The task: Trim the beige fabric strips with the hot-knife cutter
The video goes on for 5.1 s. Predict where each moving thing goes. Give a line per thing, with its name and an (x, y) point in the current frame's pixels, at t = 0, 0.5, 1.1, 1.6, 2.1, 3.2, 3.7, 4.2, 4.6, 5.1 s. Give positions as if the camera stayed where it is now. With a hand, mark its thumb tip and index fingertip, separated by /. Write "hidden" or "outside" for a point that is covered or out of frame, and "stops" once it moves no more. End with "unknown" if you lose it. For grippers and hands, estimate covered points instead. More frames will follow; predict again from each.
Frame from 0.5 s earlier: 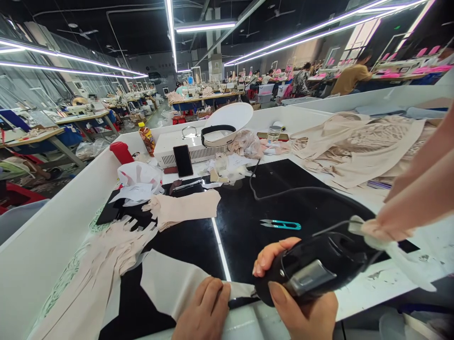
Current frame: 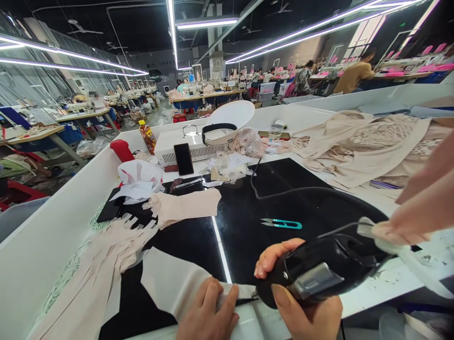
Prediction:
black hot-knife cutter: (321, 268) (324, 274) (292, 248) (285, 246) (271, 240) (267, 245) (271, 251) (259, 241) (256, 238) (248, 238)
left hand: (232, 306)/(234, 287) (242, 316)/(239, 292) (244, 317)/(239, 294) (241, 318)/(238, 293) (231, 312)/(236, 295) (216, 301)/(222, 284) (220, 313)/(224, 293) stops
right hand: (261, 274)/(278, 255) (268, 280)/(279, 262) (251, 263)/(263, 237) (247, 254)/(257, 238) (237, 251)/(246, 237) (234, 258)/(243, 237) (236, 265)/(246, 241) (228, 257)/(237, 234) (224, 253)/(234, 231) (220, 251)/(229, 233)

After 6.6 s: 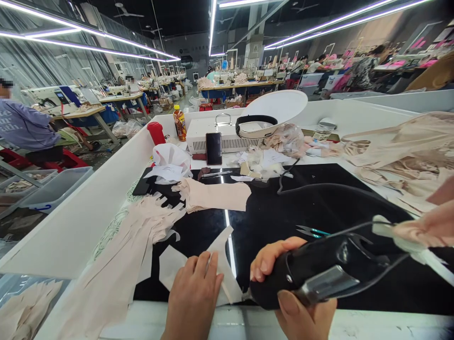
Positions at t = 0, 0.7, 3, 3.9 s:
black hot-knife cutter: (330, 270) (329, 269) (298, 250) (297, 247)
pale beige fabric piece: (201, 268) (199, 273) hidden (219, 288)
left hand: (214, 269)/(216, 254) (235, 300)/(242, 295) unknown
right hand: (274, 282)/(278, 253) (278, 282)/(278, 255) (266, 260)/(271, 241) (263, 254)/(270, 245)

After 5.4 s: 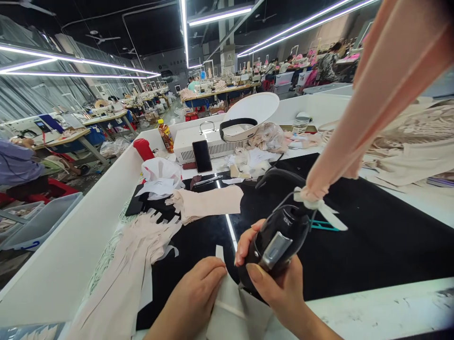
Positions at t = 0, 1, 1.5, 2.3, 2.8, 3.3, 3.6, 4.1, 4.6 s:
black hot-knife cutter: (278, 243) (275, 240) (279, 241) (278, 241) (272, 238) (267, 235) (262, 232) (258, 228) (259, 227)
pale beige fabric piece: (228, 307) (229, 307) (230, 311) (232, 313) (236, 312) (238, 313) stops
left hand: (220, 278)/(231, 276) (221, 292)/(227, 281) (221, 300)/(229, 285) (225, 312)/(235, 290) stops
right hand: (249, 257)/(254, 238) (249, 255)/(253, 240) (249, 256)/(255, 241) (247, 255)/(255, 243) (247, 251)/(253, 236) (239, 243)/(249, 228) (229, 243)/(241, 229) (225, 241)/(237, 232) (225, 239)/(238, 230)

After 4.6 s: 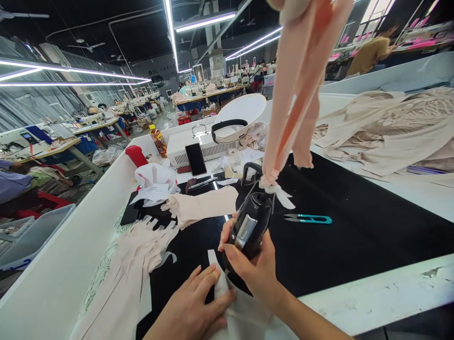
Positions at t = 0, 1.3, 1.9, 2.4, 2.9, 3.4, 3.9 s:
black hot-knife cutter: (250, 228) (234, 217) (252, 195) (261, 179) stops
pale beige fabric piece: (241, 315) (239, 311) (224, 292) (228, 295) (216, 266) (205, 252) (204, 222)
left hand: (226, 317)/(235, 292) (230, 318)/(235, 292) (206, 274)/(222, 261) (216, 270)/(219, 285) (189, 256)/(192, 262) (191, 247)/(214, 250) (186, 206)/(190, 216)
right hand: (221, 242)/(232, 231) (215, 229)/(225, 219) (239, 212)/(247, 195) (233, 236)/(226, 240) (208, 254)/(214, 269) (196, 236)/(208, 247) (210, 217)/(212, 216)

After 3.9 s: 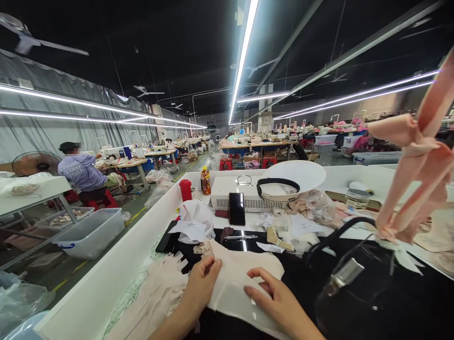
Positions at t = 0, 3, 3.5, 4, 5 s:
pale beige fabric piece: (238, 288) hidden outside outside outside

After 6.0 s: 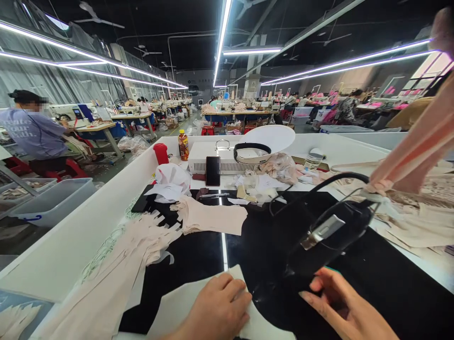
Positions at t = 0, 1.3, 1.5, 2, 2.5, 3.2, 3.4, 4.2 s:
black hot-knife cutter: (328, 234) (282, 214) (281, 215) (281, 217) (280, 216) (274, 219) (279, 218) (347, 267)
pale beige fabric piece: (209, 312) (217, 300) (217, 300) (213, 302) (211, 302) (211, 300) (210, 301) (192, 292)
left hand: (248, 309)/(249, 300) (245, 309)/(244, 286) (245, 309)/(245, 286) (247, 313)/(244, 287) (249, 315)/(245, 287) (248, 306)/(245, 284) (250, 308)/(245, 286) (241, 318)/(244, 307)
right hand: (301, 289)/(306, 277) (251, 231)/(271, 212) (250, 233)/(270, 213) (250, 232)/(270, 213) (250, 231)/(269, 214) (246, 233)/(263, 216) (248, 233)/(267, 214) (290, 274)/(308, 247)

